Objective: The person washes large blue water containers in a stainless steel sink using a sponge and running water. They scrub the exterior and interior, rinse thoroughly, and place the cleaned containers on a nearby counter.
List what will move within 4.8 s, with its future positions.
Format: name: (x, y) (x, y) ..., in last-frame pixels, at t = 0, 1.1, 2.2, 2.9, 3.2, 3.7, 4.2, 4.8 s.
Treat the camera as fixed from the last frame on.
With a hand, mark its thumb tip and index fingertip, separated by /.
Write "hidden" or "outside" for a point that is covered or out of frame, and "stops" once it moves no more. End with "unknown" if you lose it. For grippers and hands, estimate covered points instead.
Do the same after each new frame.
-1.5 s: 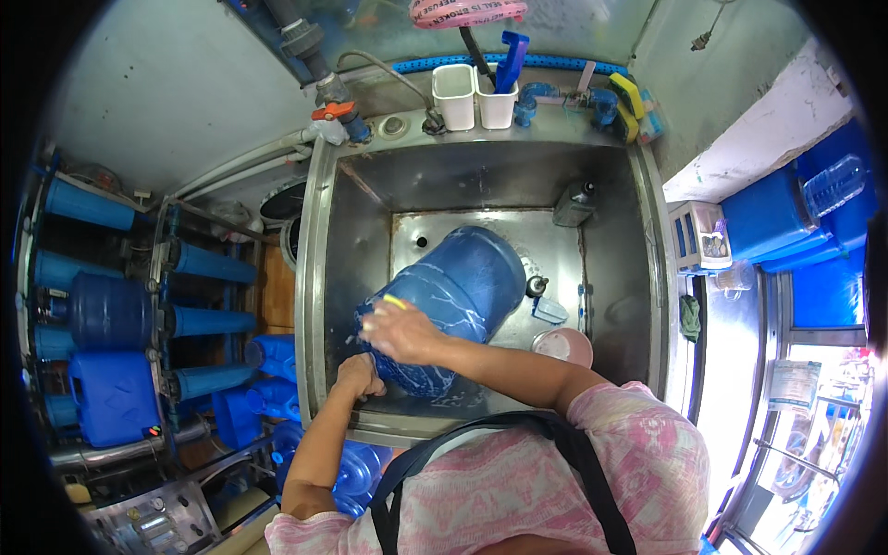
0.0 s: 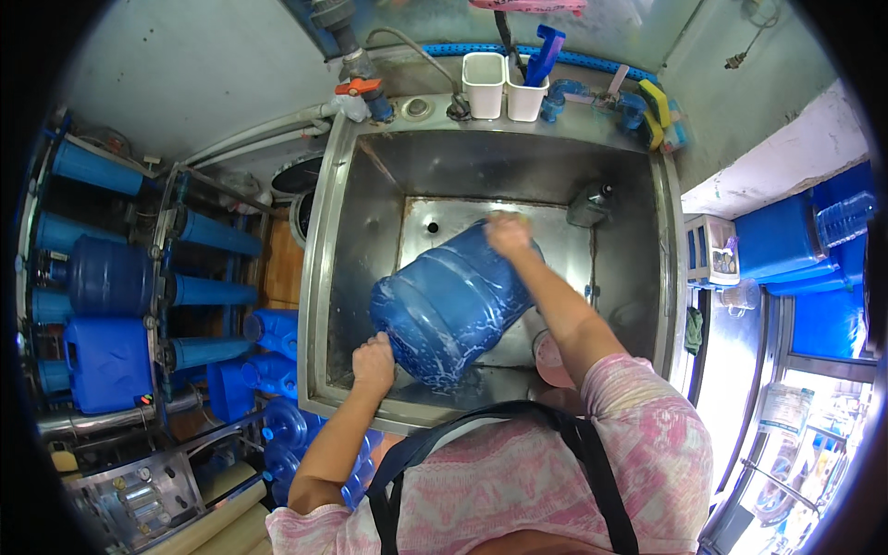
yellow and green sponge: (498, 219) (482, 218) (506, 215) (457, 252) (496, 220) (473, 220) (482, 231) (507, 215)
right hand: (483, 232)/(484, 228) (466, 229)/(465, 226) (479, 223)/(486, 222) (436, 273)/(429, 262) (487, 231)/(483, 227) (465, 235)/(458, 226) (479, 245)/(470, 239) (494, 223)/(491, 217)

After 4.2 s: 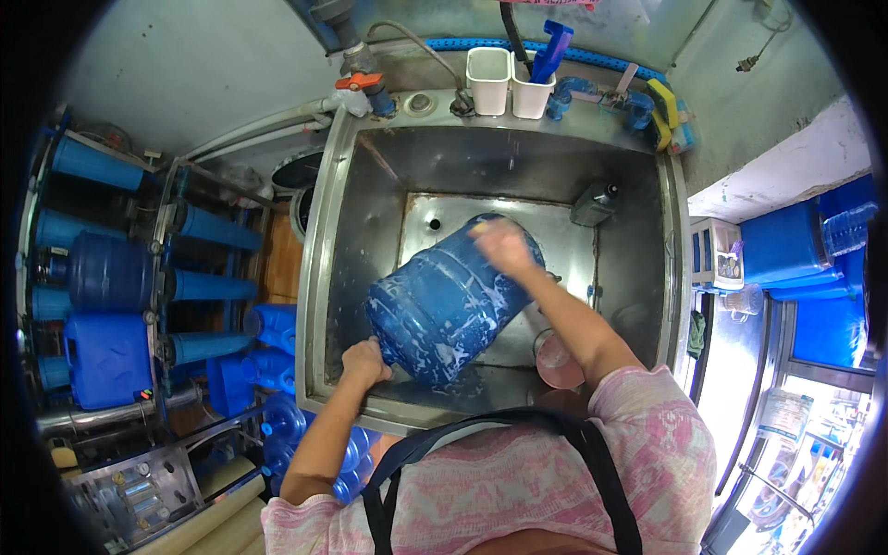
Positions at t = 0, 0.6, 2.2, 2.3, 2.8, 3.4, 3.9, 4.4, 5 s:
large blue water jug: (451, 298) (445, 290) (381, 399) (374, 391) (377, 369) (372, 382) (377, 370) (455, 300) (485, 270)
yellow and green sponge: (484, 229) (510, 214) (535, 307) (492, 237) hidden hidden hidden (558, 344) (562, 356)
translucent white jug cap: hidden hidden hidden hidden hidden hidden hidden (402, 264) (482, 251)
left hand: (387, 373)/(374, 350) (382, 370)/(371, 351) (261, 419)/(255, 407) (259, 422)/(255, 410) (260, 422)/(253, 416) (260, 421)/(252, 415) (251, 409)/(249, 400) (429, 271)/(434, 256) (480, 195)/(473, 195)
right hand: (481, 244)/(472, 237) (497, 222)/(494, 215) (531, 333)/(520, 302) (494, 254)/(477, 243) (510, 330)/(494, 343) (521, 303)/(508, 297) (511, 297)/(504, 293) (553, 339)/(552, 335) (424, 300)/(413, 280)

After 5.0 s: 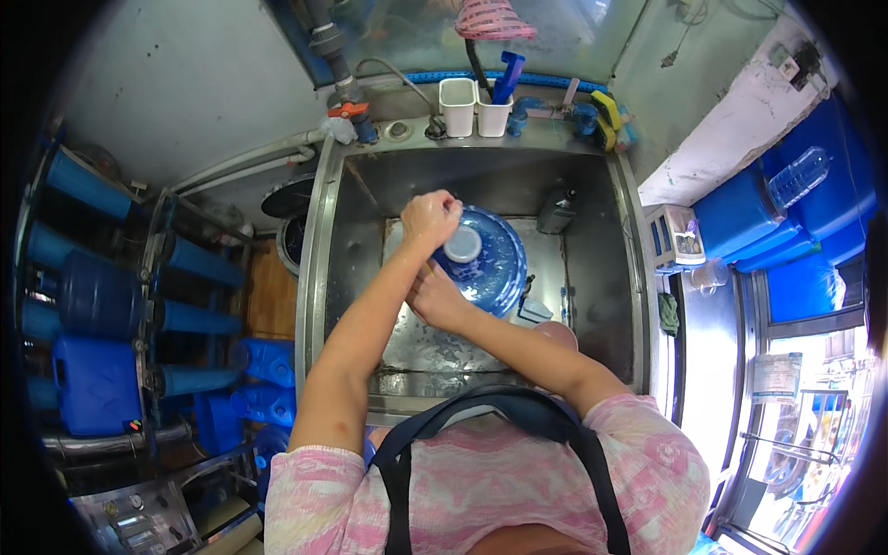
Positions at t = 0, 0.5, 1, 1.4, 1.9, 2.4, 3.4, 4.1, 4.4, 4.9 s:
large blue water jug: (472, 261) (472, 261) (458, 268) (481, 254) (480, 253) (462, 270) (456, 232) stops
translucent white jug cap: (462, 244) (462, 244) (467, 247) hidden hidden hidden (471, 154) (463, 173) (460, 183) (454, 202)
left hand: (456, 203)/(450, 205) (374, 135)/(369, 113) (488, 283)/(468, 227) (522, 241)/(509, 192) (495, 232)/(491, 201) (430, 211)/(434, 216) (468, 191)/(456, 173) (434, 159)/(463, 146) (445, 174)/(474, 172) (444, 177)/(470, 191)
right hand: (414, 301)/(403, 283) (540, 327)/(533, 311) (469, 137)/(453, 141) (462, 191)/(478, 189) (473, 194)/(480, 188) (441, 272)/(446, 265) (491, 138)/(464, 132) (454, 187)/(453, 169) (456, 205)/(454, 197) (461, 209)/(453, 195)

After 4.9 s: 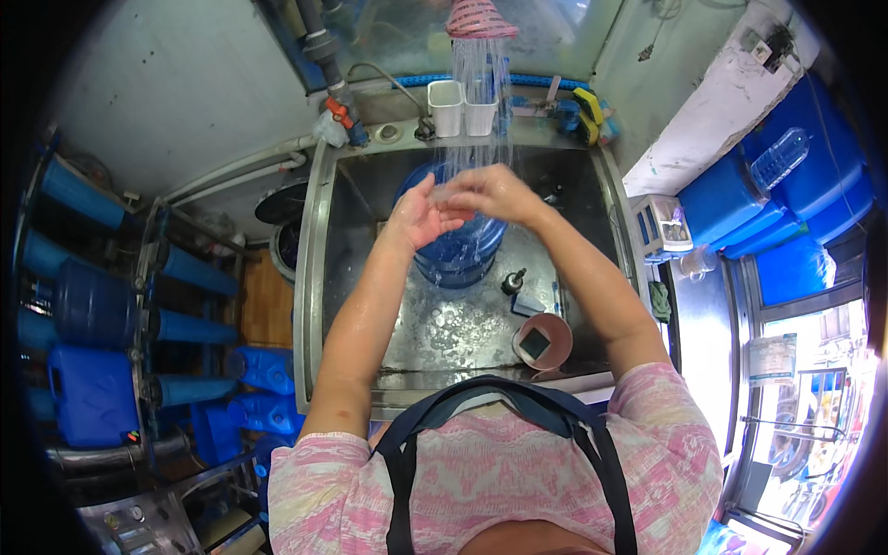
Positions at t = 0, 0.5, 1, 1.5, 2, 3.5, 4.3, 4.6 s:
large blue water jug: (452, 229) (453, 224) (452, 269) (465, 235) (463, 235) (452, 227) (456, 235) (448, 245)
translucent white jug cap: (447, 193) (447, 147) (539, 137) (531, 122) stops
left hand: (435, 174)/(460, 186) (474, 185)/(468, 161) (471, 298)/(449, 266) (492, 224)/(442, 180) (492, 211)/(465, 180) (483, 290)/(482, 259) (421, 246)/(404, 225) (370, 218)/(390, 211)
right hand: (453, 202)/(445, 189) (470, 153)/(462, 146) (529, 143)/(538, 132) (454, 208)/(464, 203) (447, 193)/(462, 189) (444, 212)/(450, 187) (446, 225)/(456, 201) (442, 157)/(438, 123)

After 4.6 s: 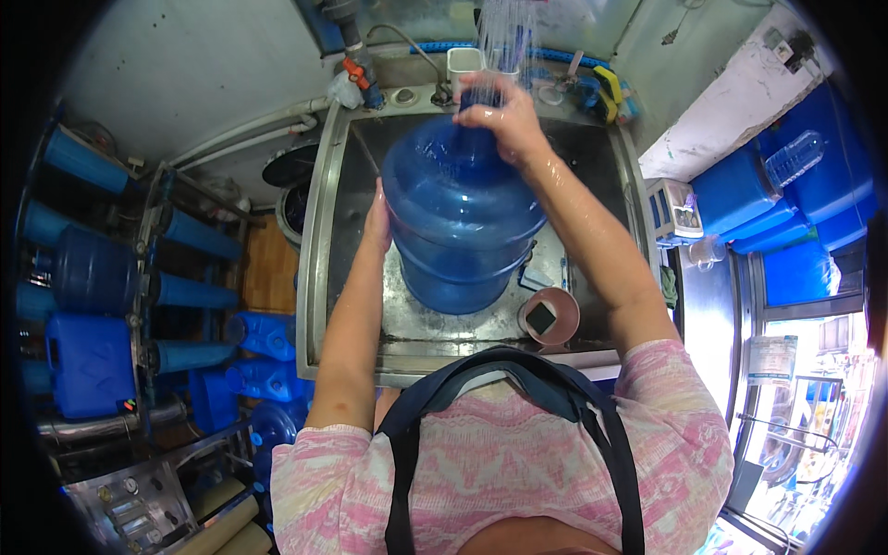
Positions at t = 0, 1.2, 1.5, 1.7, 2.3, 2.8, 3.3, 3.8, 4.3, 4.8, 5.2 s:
large blue water jug: (462, 208) (470, 214) (470, 210) (466, 188) (468, 185) (457, 190) (467, 221) (458, 182) (462, 214) (479, 220) (477, 196)
left hand: (382, 179)/(403, 174) (400, 239)/(425, 240) (400, 240)/(426, 241) (393, 242)/(414, 237) (374, 246)/(414, 240) (380, 244)/(409, 238) (407, 242)/(433, 246) (371, 244)/(403, 230) (396, 247)/(420, 249) (399, 247)/(421, 251) (419, 116)/(382, 126)
right hand: (463, 117)/(460, 83) (471, 80)/(476, 66) (474, 76)/(481, 64) (478, 64)/(479, 64) (495, 80)/(482, 47) (471, 86)/(470, 63) (465, 90)/(468, 73) (478, 70)/(484, 41) (468, 85)/(470, 76) (508, 97)/(503, 87) (580, 227)/(573, 231)

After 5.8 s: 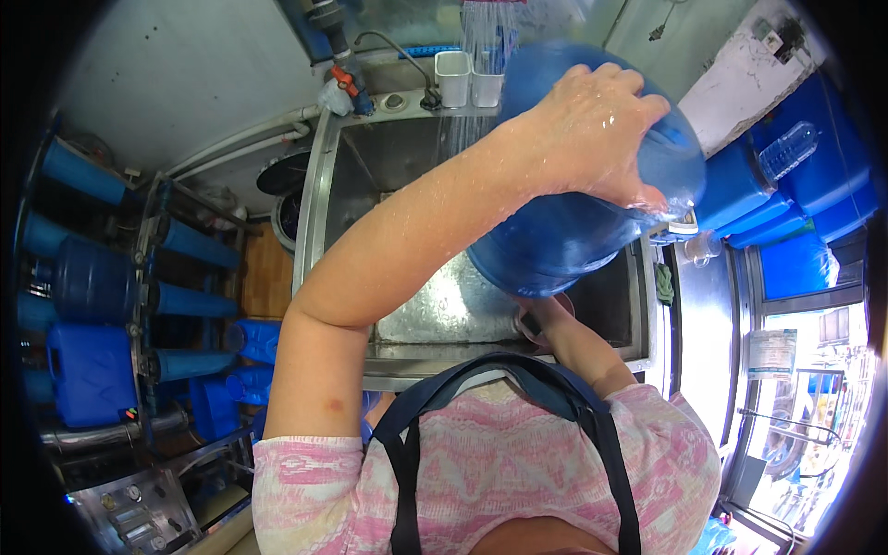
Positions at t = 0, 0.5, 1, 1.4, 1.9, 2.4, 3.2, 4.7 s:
large blue water jug: (580, 178) (608, 159) (581, 167) (553, 157) (471, 234) (454, 206) (468, 202) (454, 184)
left hand: (647, 196)/(652, 110) (680, 231)/(659, 148) (660, 249)/(638, 165) (611, 265)/(588, 149) (372, 212)/(386, 220) (381, 196)/(379, 199) (455, 226)/(434, 196) (374, 241)/(398, 235)
right hand: (532, 243)/(518, 240) (531, 240)/(517, 235) (534, 233)/(519, 228) (539, 228)/(523, 222) (584, 201)/(588, 204) (445, 188)/(449, 149) (478, 205)/(470, 180) (461, 59)/(485, 38)

